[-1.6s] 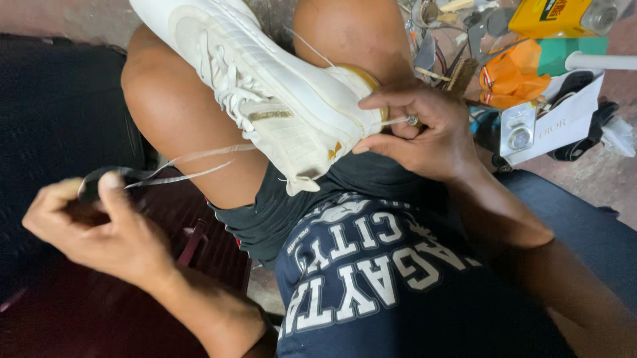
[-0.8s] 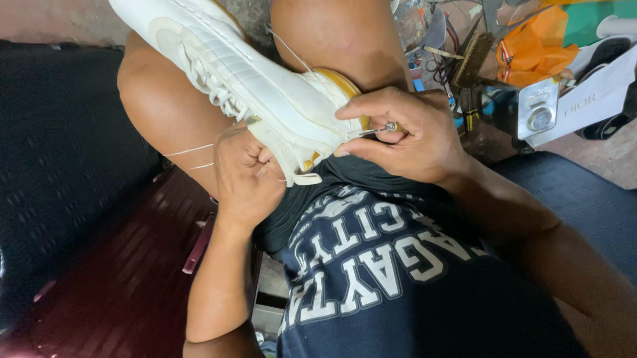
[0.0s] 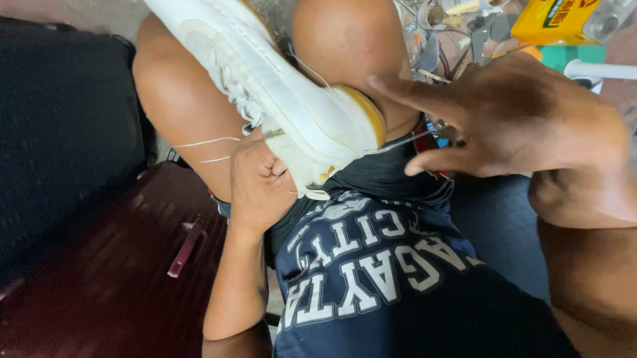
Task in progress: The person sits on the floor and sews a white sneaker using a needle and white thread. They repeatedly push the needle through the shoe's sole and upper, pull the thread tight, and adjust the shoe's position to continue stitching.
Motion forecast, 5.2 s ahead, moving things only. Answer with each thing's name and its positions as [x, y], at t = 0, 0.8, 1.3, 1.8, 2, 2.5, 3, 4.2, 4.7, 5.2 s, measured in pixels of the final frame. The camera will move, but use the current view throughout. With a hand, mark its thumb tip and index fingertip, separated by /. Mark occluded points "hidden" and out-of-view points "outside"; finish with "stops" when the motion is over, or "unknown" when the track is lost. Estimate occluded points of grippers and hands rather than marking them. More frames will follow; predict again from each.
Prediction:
white sneaker with gum sole: [271, 92] [273, 96] [280, 89] [281, 81] [282, 84] [266, 82] [262, 82] [285, 82] stops
metal stitching awl: [430, 132] [363, 74] [457, 72] [427, 136] [471, 120] [372, 112] [318, 52] [483, 60] [379, 132] [377, 133]
white sewing thread: [211, 145] [216, 145] [403, 147] [389, 138] [406, 134] [210, 142] [210, 141] [399, 80] [365, 163] [365, 120]
left hand: [314, 156]/[314, 147] [312, 167]/[311, 154] [304, 153]/[305, 140] [310, 147]/[316, 129] [305, 146]/[308, 135] [305, 148]/[295, 153] [304, 152]/[281, 163] [327, 153]/[309, 126] [323, 144]/[315, 131] [324, 147]/[316, 133]
right hand: [434, 164]/[401, 83] [365, 96]/[344, 95] [466, 109]/[453, 117] [412, 140]/[427, 132] [431, 126]/[435, 134] [339, 114]/[377, 119] [285, 56]/[311, 68] [491, 45]/[447, 63] [396, 142]/[387, 126] [394, 154]/[383, 130]

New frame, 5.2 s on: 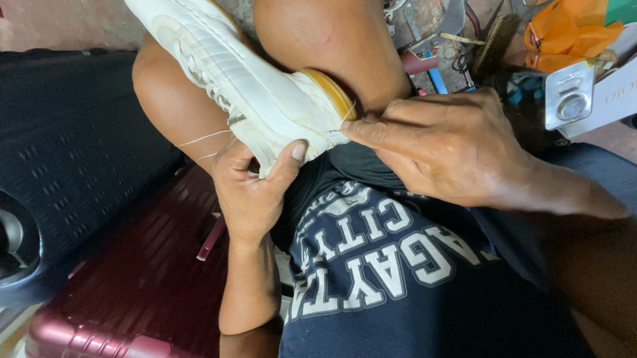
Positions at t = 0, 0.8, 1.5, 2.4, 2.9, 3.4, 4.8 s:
white sneaker with gum sole: [254, 82] [253, 83] [249, 76] [243, 121] [241, 101] [246, 98] [247, 90]
metal stitching awl: [346, 131] [355, 124] [349, 118] [319, 94] [301, 79] [294, 75] [364, 101]
white sewing thread: [346, 114] [350, 115] [207, 133] [212, 155] [215, 166] [215, 166] [239, 109]
left hand: [300, 147]/[292, 134] [303, 143]/[296, 132] [306, 135]/[302, 128] [242, 101]/[251, 106] [229, 37]/[227, 35] [226, 32]/[233, 43] [228, 115]/[248, 103]
right hand: [368, 151]/[350, 128] [367, 134]/[375, 122] [364, 137]/[354, 119] [311, 101]/[319, 93] [299, 75]/[295, 84] [297, 80]/[300, 81] [348, 111]/[355, 98]

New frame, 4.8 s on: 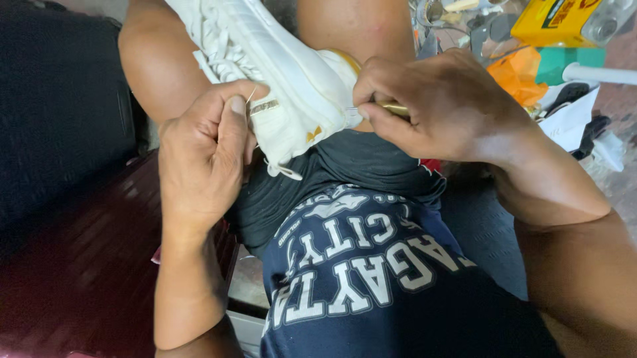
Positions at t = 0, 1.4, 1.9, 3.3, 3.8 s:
metal stitching awl: [383, 107] [354, 126] hidden hidden hidden
white sewing thread: [251, 97] [272, 162] [274, 163] [376, 115] [349, 118]
left hand: [240, 100]/[260, 93] [275, 132]/[287, 141] [289, 132]/[303, 132] [280, 130]/[287, 134] [237, 154]/[217, 140]
right hand: [365, 115]/[374, 103] [357, 137]/[368, 123] [357, 137]/[369, 129] [373, 138]/[432, 101] [371, 138]/[416, 104]

